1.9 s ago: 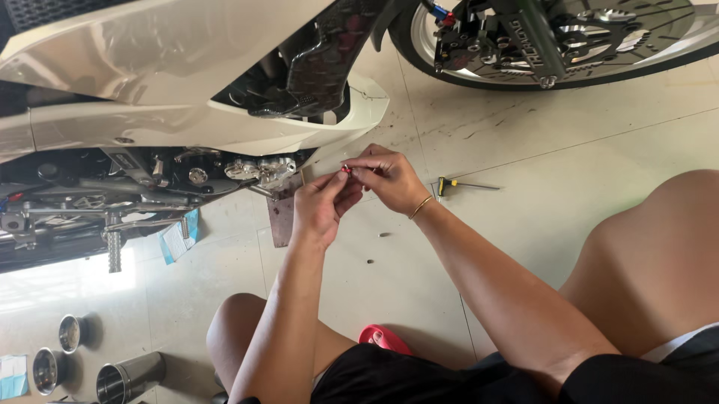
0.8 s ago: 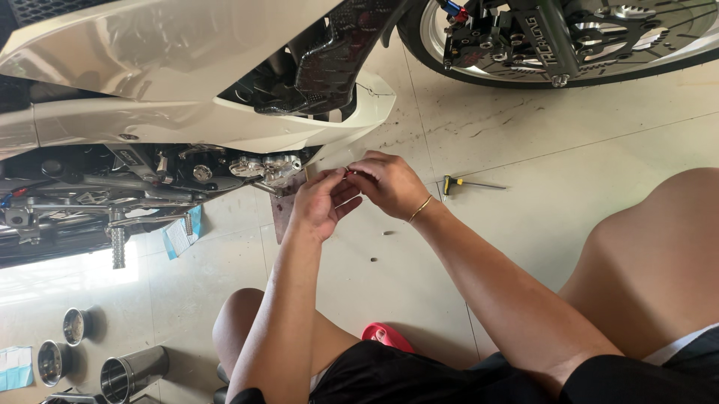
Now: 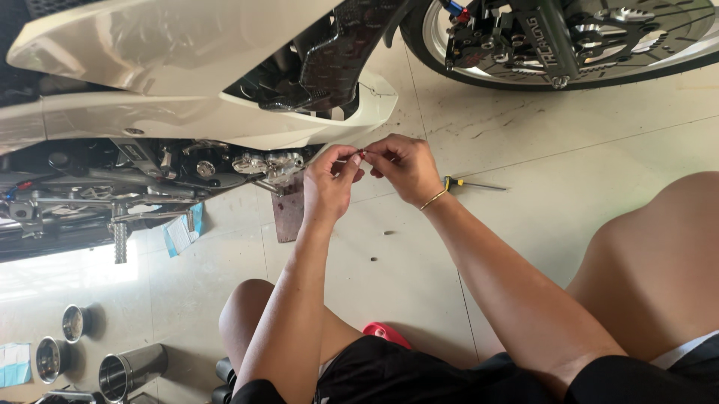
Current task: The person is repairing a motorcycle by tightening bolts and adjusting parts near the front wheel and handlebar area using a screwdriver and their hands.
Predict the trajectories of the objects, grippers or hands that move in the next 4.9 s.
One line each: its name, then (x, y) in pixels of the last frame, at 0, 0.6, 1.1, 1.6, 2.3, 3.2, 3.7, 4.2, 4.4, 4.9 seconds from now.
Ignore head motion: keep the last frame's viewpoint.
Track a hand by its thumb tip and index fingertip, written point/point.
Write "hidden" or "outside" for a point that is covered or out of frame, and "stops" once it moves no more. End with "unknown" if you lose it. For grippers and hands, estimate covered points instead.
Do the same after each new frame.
small bolt with red washer: (362, 154) (363, 147) (361, 145) (362, 151) (390, 114) (379, 84) stops
left hand: (357, 157)/(358, 155) (364, 147)/(368, 145) (360, 147)/(366, 144) (356, 153)/(363, 145) (381, 120)/(376, 107) (360, 106)/(353, 65) (361, 106)/(351, 61) (365, 107)/(354, 93) (368, 98)/(350, 86) (369, 94)/(352, 86)
right hand: (368, 156)/(368, 156) (372, 153)/(370, 141) (371, 156)/(363, 138) (372, 151)/(364, 147) (398, 112)/(395, 113) (383, 85)/(384, 84) (379, 88)/(383, 88) (380, 87)/(380, 86) (378, 87)/(382, 93) (377, 86)/(381, 87)

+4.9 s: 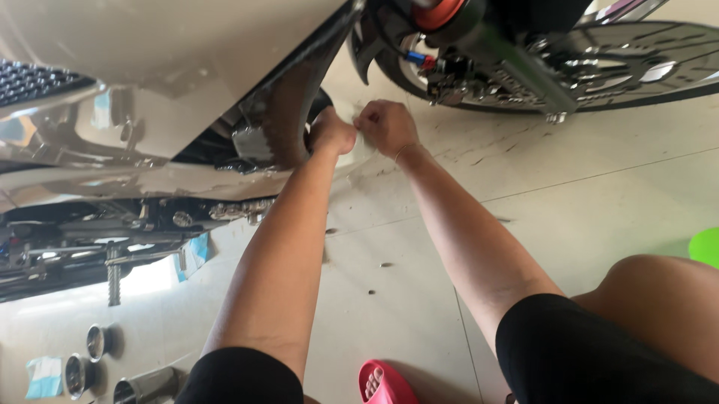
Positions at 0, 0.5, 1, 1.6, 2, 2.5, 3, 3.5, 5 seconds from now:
left hand: (353, 128)/(336, 120) (379, 268)/(371, 251) (373, 291)/(366, 285) (371, 296)/(366, 289) (371, 290)/(370, 294) (357, 130)/(357, 124) (338, 117)/(333, 99) (354, 117)/(343, 118) (339, 102)/(335, 116)
right hand: (357, 123)/(362, 122) (362, 142)/(361, 124) (350, 166)/(356, 122) (350, 169)/(358, 118) (349, 172)/(354, 119) (355, 157)/(356, 118) (355, 169)/(360, 122) stops

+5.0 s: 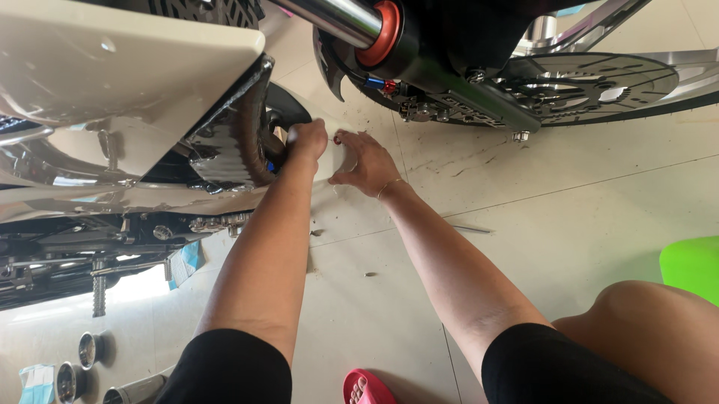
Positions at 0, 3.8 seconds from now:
right hand: (334, 184)/(338, 137) (338, 139)/(341, 140)

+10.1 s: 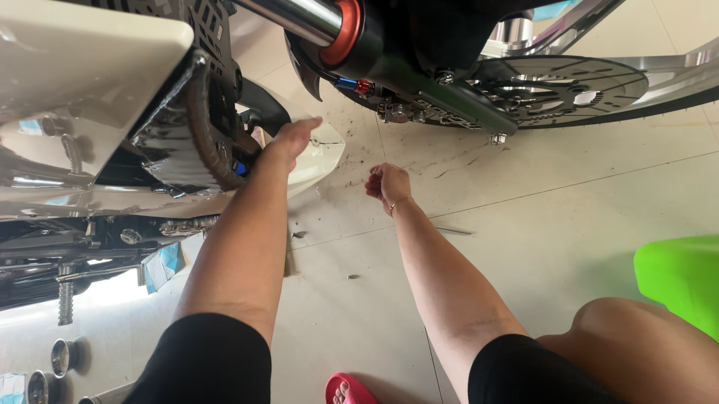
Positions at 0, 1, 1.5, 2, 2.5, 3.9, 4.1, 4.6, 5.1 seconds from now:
left hand: (319, 118)/(306, 127) (321, 157)/(311, 152) (321, 157)/(319, 154) (322, 160)/(320, 158) (322, 156)/(324, 150) (320, 144)/(322, 146) (321, 143)/(320, 150) (328, 142)/(329, 147) (324, 139)/(322, 148)
right hand: (381, 171)/(372, 172) (338, 141)/(336, 151) (346, 142)/(343, 150) (339, 142)/(332, 148) (346, 143)/(338, 151) (337, 145)/(332, 152) (338, 143)/(331, 149) (340, 143)/(335, 149) (340, 143)/(342, 149)

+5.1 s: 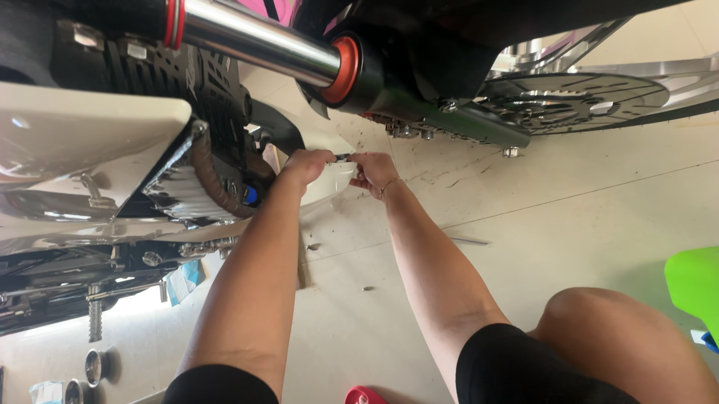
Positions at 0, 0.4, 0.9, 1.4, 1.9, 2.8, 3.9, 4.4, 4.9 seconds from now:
left hand: (333, 156)/(332, 164) (352, 192)/(335, 169) (361, 265)/(375, 273) (363, 252)/(372, 254) (334, 256)/(338, 263) (305, 263)/(321, 258) (296, 318)/(310, 316) (322, 299)/(333, 290) (268, 318)/(282, 302)
right hand: (349, 158)/(352, 164) (390, 168)/(380, 173) (394, 255)/(395, 257) (377, 246)/(386, 248) (328, 291)/(331, 283) (298, 305)/(307, 280) (292, 323)/(287, 321) (270, 373)/(264, 356) (246, 351)/(236, 350)

